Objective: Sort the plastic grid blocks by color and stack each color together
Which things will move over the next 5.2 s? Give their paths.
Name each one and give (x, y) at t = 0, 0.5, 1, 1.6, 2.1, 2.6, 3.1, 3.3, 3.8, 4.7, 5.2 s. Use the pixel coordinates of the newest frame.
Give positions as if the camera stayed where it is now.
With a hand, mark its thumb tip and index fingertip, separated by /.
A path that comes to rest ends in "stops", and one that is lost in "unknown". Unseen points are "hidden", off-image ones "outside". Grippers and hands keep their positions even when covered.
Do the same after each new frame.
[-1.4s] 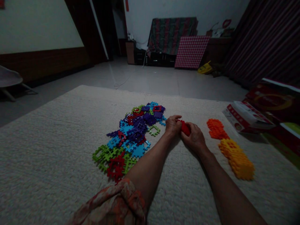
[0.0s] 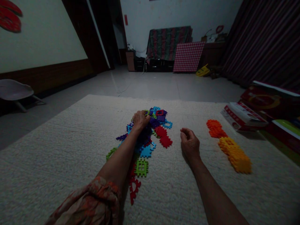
green open square frame block: (158, 133) (158, 133) (174, 130) (175, 129) (176, 131) (175, 132) (175, 131) (175, 132) (179, 133) hidden hidden
green lattice block: hidden hidden hidden hidden (154, 104) (177, 129) (176, 129) (176, 129) (179, 131) (176, 131) (176, 132)
green solid square block: hidden hidden hidden hidden hidden (146, 110) (148, 109) (147, 110) (172, 122) (174, 127) (174, 126)
left hand: (148, 116)/(146, 113) (165, 118)/(164, 116) unknown
right hand: (182, 133)/(181, 130) (184, 134)/(182, 129) (177, 135)/(174, 132) (176, 136)/(173, 134) (187, 131)/(186, 127) (180, 133)/(179, 129) (177, 135)/(175, 130) (176, 135)/(175, 130) (179, 135)/(186, 123) (176, 136)/(175, 129) (177, 136)/(175, 129)

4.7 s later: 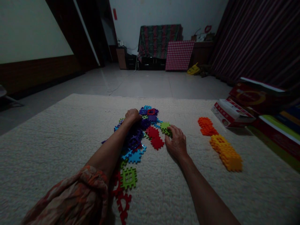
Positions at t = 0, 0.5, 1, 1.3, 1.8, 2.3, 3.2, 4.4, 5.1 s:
green solid square block: (165, 126) (165, 126) (166, 126) (170, 131) hidden hidden hidden hidden hidden
green patterned grid block: (144, 117) (148, 116) (151, 115) (166, 126) (173, 129) (173, 129) (176, 128) stops
left hand: (140, 116)/(137, 116) (138, 115)/(136, 114) (147, 113)/(148, 113) (162, 123)/(163, 123) (166, 126)/(168, 122) (165, 124)/(168, 123) unknown
right hand: (168, 136)/(167, 129) (168, 136)/(167, 128) (169, 135)/(168, 129) (170, 136)/(173, 124) (173, 136)/(176, 123) (173, 134)/(176, 124) (178, 134)/(179, 123) (151, 142)/(148, 136) (149, 140)/(147, 137)

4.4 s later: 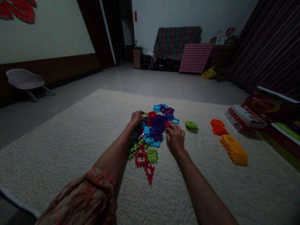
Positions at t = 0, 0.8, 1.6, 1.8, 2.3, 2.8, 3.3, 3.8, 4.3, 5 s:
green square grid block: (144, 116) (145, 115) (173, 128) (179, 132) (192, 127) (193, 128) (193, 131) stops
green window-pattern block: (152, 156) (152, 156) (152, 156) hidden hidden hidden hidden (151, 154) (149, 149) (158, 150)
left hand: (141, 116)/(144, 113) (142, 114)/(143, 111) (169, 124)/(172, 123) (175, 127)/(178, 125) (181, 126)/(182, 123) (179, 129)/(181, 127) (171, 130)/(170, 128) (138, 132)/(142, 128) (140, 141)/(142, 144) unknown
right hand: (168, 133)/(165, 129) (167, 132)/(164, 129) (173, 135)/(171, 132) (177, 136)/(176, 133) (191, 128)/(190, 124) (190, 130)/(192, 124) (176, 148)/(173, 140) (156, 162)/(152, 152) (154, 156)/(150, 150) (163, 151)/(158, 148)

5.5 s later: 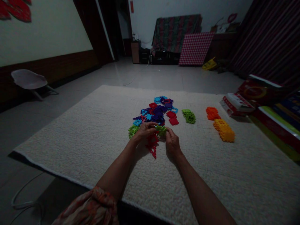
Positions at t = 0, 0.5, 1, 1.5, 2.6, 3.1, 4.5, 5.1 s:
green window-pattern block: (161, 131) (163, 131) (164, 130) hidden (195, 126) (190, 125) stops
green arch-pattern block: (133, 131) (133, 131) (139, 131) (137, 127) (195, 123) (193, 123) hidden hidden
left hand: (157, 130)/(159, 126) (147, 127)/(149, 121) (140, 135)/(139, 127) (136, 129)/(138, 127) (193, 123)/(193, 119) (188, 122)/(188, 119) (144, 120)/(147, 120) (148, 116)/(151, 115)

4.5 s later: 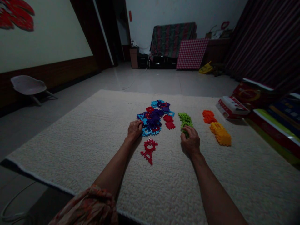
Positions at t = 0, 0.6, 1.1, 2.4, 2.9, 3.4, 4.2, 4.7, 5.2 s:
red triangular block: hidden (144, 122) (174, 127) (189, 139) (190, 138) (187, 136) (190, 138) (191, 136) (190, 139)
left hand: (141, 125)/(144, 125) (144, 120)/(147, 119) (172, 131)/(178, 126) (174, 130)/(179, 125) (186, 118)/(187, 114) (186, 115)/(188, 115) (174, 108)/(176, 111) (178, 109)/(181, 111) (163, 113)/(161, 110)
right hand: (183, 133)/(182, 129) (184, 133)/(182, 128) (184, 135)/(188, 126) (187, 139)/(192, 127) (188, 137)/(189, 124) (186, 135)/(187, 122) (188, 115)/(189, 113) (189, 134)/(193, 130) (188, 138)/(191, 134)

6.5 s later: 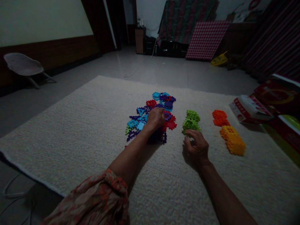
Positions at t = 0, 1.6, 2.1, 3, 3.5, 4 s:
green window-pattern block: (191, 127) (191, 127) (190, 130) (192, 133) stops
left hand: (161, 114)/(165, 112) (182, 112)/(185, 107) (188, 113)/(191, 110) (191, 118)/(193, 113) stops
right hand: (188, 137)/(186, 133) (200, 134)/(196, 131) (197, 116)/(198, 112) (197, 120)/(197, 115) (198, 118)/(197, 116) (199, 119)/(199, 118)

